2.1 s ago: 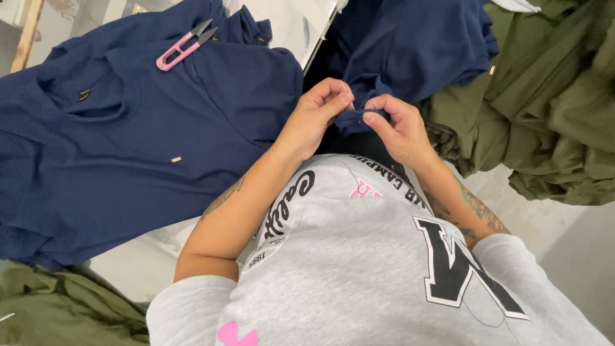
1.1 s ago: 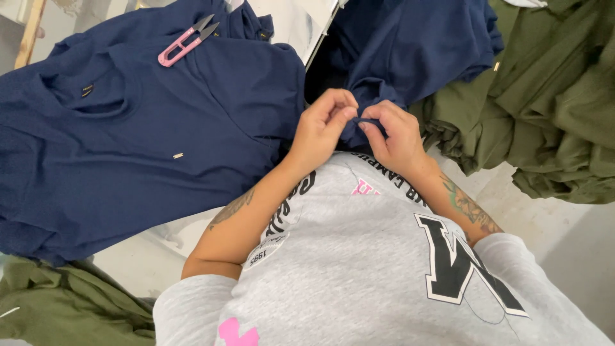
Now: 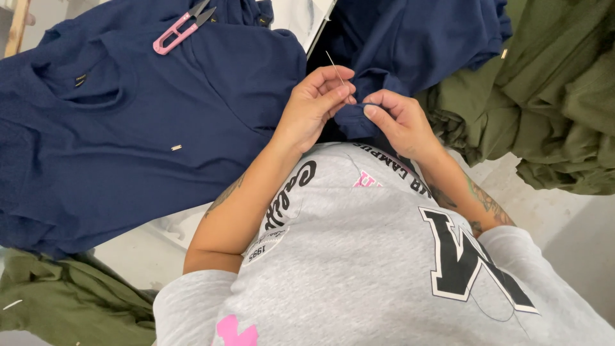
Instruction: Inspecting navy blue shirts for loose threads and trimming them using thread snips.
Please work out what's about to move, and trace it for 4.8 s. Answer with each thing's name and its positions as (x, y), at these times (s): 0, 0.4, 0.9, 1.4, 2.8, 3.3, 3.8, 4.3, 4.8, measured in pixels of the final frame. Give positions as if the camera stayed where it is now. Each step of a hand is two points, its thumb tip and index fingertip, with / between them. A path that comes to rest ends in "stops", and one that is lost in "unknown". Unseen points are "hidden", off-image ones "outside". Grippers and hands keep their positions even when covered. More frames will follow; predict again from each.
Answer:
navy blue shirt: (415, 46) (416, 46) (418, 48) (415, 54) (411, 58) (411, 58) (415, 62) (421, 59) (427, 56)
sewing needle: (334, 67) (324, 55) (334, 59) (344, 63) (360, 130) (363, 137) hidden hidden hidden
left hand: (348, 87)/(350, 73) (340, 77)/(342, 65) (332, 69)/(333, 57) (349, 93)/(352, 75) (342, 127)/(357, 125) (348, 127)/(355, 132) (364, 121)/(373, 120) (368, 128)/(377, 125) (369, 125)/(377, 122)
right hand: (369, 106)/(363, 109) (367, 106)/(363, 110) (368, 108)/(364, 112) (364, 123)/(362, 123) (383, 124)/(382, 137) (379, 135)/(375, 137) (387, 132)/(386, 122) (380, 128)/(380, 119) (382, 122)/(377, 111)

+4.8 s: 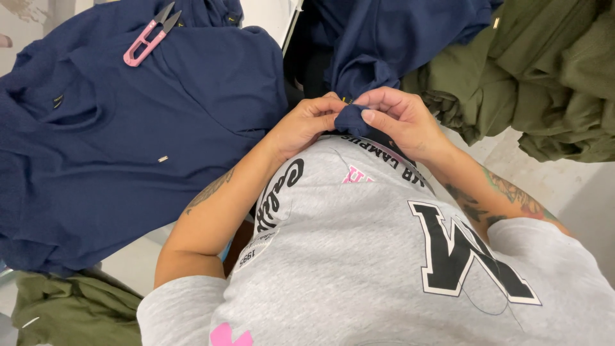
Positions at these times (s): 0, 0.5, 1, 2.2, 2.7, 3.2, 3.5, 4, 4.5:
left hand: (349, 118)/(357, 114) (346, 119)/(354, 116) (341, 117)/(351, 117) (347, 115)/(355, 111) (343, 117)/(354, 118) (321, 109)/(323, 109) (306, 102)/(307, 101) (305, 98)/(306, 96) (311, 114)/(314, 116)
right hand: (362, 113)/(356, 102) (364, 126)/(357, 102) (364, 127)/(357, 99) (353, 105)/(374, 78) (349, 102)/(373, 81) (351, 96)/(377, 75) (348, 96)/(376, 76) (349, 96)/(376, 76) (353, 89)/(378, 74)

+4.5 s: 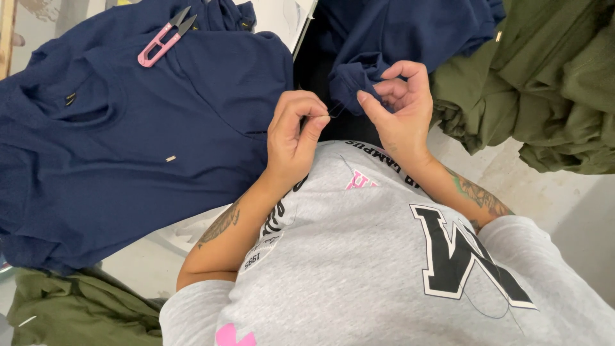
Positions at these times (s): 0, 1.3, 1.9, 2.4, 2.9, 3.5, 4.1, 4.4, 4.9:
sewing needle: hidden hidden (314, 88) (316, 90) (312, 78) (262, 52) (340, 72) (335, 69) (144, 42)
left hand: (322, 115)/(324, 117) (305, 105)/(311, 99) (320, 116)/(321, 105) (313, 109)/(316, 91) (306, 97)/(305, 84) (263, 84)/(275, 75) (338, 95)/(342, 100) (334, 94)/(338, 100) (175, 80)/(165, 55)
right hand: (362, 92)/(387, 79) (358, 97)/(381, 83) (359, 96)/(383, 81) (359, 95)/(383, 80) (359, 92)/(383, 79) (365, 90)/(388, 76) (360, 92)/(384, 77) (361, 91)/(383, 76) (307, 14)/outside

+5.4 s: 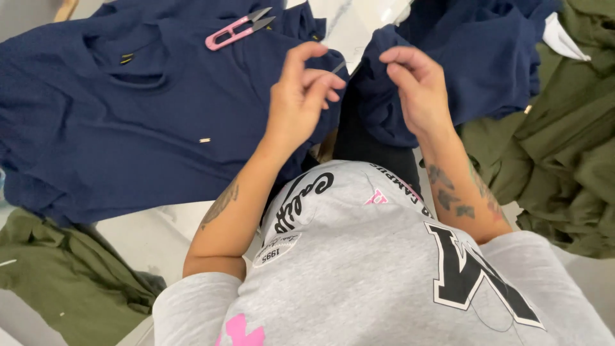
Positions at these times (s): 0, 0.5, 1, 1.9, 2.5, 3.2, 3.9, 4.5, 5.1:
pink thread snips: (238, 30) (238, 30) (238, 30) (238, 30) (238, 36) (336, 66) (431, 84) (404, 77) (422, 84)
sewing needle: (336, 69) (411, 113) (442, 89) (442, 80) hidden hidden hidden hidden hidden
left hand: (324, 80)/(324, 52) (388, 113)/(438, 89) (393, 79)/(400, 76) (438, 76)/(442, 66) (240, 40)/(238, 24) (340, 75)/(346, 41) (435, 95)/(448, 71) (416, 83)/(417, 70) (431, 94)/(438, 72)
right hand: (389, 68)/(385, 55) (408, 119)/(409, 112) (446, 101)/(434, 103) (444, 83)/(433, 87) (359, 12)/outside (438, 80)/(446, 71) (479, 66)/(479, 66) (426, 92)/(443, 71) (468, 76)/(467, 74)

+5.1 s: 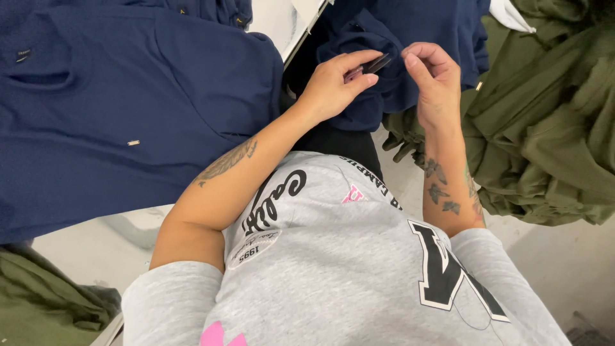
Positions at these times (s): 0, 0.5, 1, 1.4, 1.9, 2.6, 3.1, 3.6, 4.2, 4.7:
pink thread snips: (367, 67) (378, 63) hidden hidden hidden hidden outside stops
sewing needle: hidden hidden hidden hidden hidden hidden hidden (426, 22) (411, 55) (408, 57)
left hand: (373, 78)/(380, 54) (380, 71)/(392, 47) outside (391, 44)/(400, 25) (383, 45)/(385, 49) (381, 63)/(388, 59) (387, 54)/(388, 59) (389, 43)/(392, 40) (400, 52)/(403, 53) (397, 53)/(401, 53)
right hand: (407, 57)/(407, 55) (398, 62)/(398, 62) (395, 63)/(395, 62) (410, 48)/(411, 43) (395, 35)/(394, 28) outside outside (419, 46)/(418, 37) (409, 69)/(406, 63) (407, 72)/(401, 66)

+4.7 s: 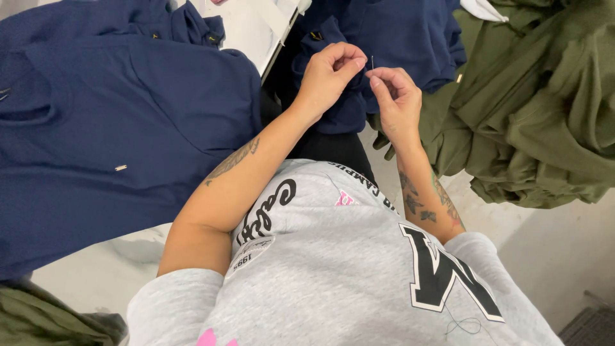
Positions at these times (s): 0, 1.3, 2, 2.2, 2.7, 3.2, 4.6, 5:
sewing needle: (373, 64) (366, 71) (365, 73) (361, 75) (361, 78) (360, 76) (368, 73) (376, 69)
right hand: (374, 79)/(367, 74) (369, 81)/(364, 78) (367, 82)/(363, 81) (365, 84)/(360, 82) (365, 85)/(361, 82) (364, 84)/(360, 81) (381, 81)/(374, 79) (394, 70)/(386, 61)

